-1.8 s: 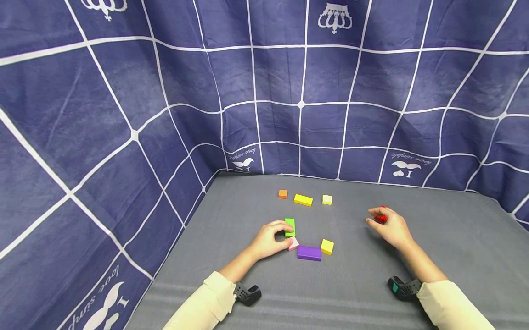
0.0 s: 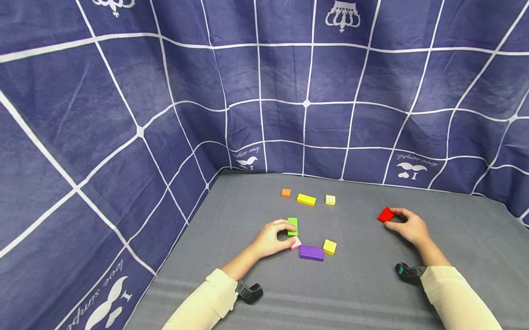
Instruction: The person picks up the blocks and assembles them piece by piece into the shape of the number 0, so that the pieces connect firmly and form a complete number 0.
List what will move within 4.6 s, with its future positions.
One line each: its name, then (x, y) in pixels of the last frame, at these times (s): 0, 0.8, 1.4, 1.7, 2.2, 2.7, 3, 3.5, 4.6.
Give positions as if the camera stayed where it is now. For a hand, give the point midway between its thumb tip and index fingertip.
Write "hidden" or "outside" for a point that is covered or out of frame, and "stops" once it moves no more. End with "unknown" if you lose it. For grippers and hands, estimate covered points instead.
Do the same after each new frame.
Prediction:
red rectangular block: (386, 215) (382, 217) (368, 221) (361, 221) (347, 224) (336, 227) (332, 228) (330, 230) (329, 231)
right hand: (390, 219) (387, 221) (373, 224) (364, 225) (349, 228) (338, 231) (333, 233) stops

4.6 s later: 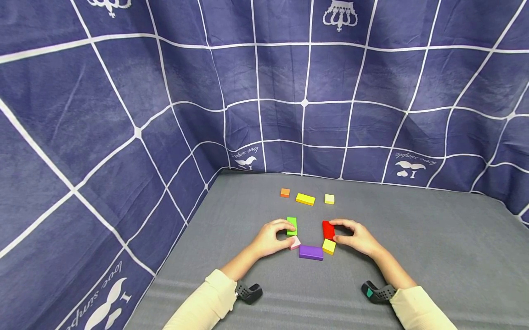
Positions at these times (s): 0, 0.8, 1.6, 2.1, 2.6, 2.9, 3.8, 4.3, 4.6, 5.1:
left hand: (292, 239) (292, 239) (292, 239) (292, 239) (292, 230) (288, 214) (285, 193) (284, 192) (283, 195) (284, 200)
right hand: (330, 233) (331, 237) (329, 244) stops

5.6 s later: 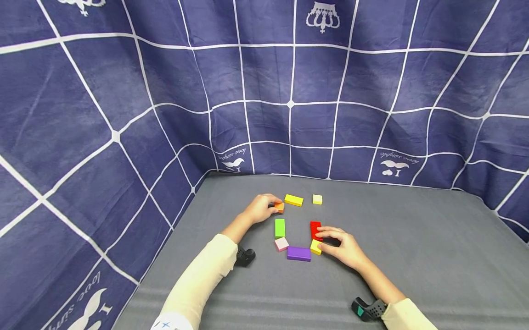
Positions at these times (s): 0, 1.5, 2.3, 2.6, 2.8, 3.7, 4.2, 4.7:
left hand: (277, 208) (280, 214) (278, 219) stops

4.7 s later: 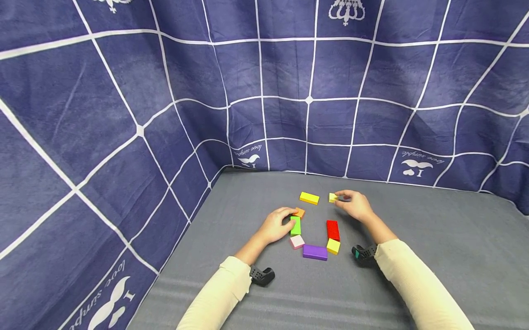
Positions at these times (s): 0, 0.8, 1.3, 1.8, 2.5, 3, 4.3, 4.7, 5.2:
small pale yellow square block: (333, 198) (333, 199) (332, 200) (331, 206) (327, 213) stops
right hand: (335, 200) (333, 199) (332, 201) (330, 207) (328, 214) (325, 214) (329, 220) stops

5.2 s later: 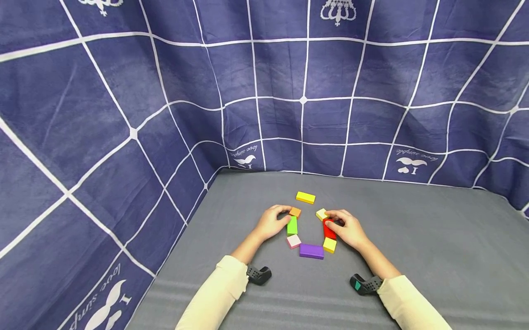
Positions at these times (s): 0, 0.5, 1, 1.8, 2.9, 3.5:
left hand: (288, 213) (290, 201) (298, 196) (305, 201) (309, 209) unknown

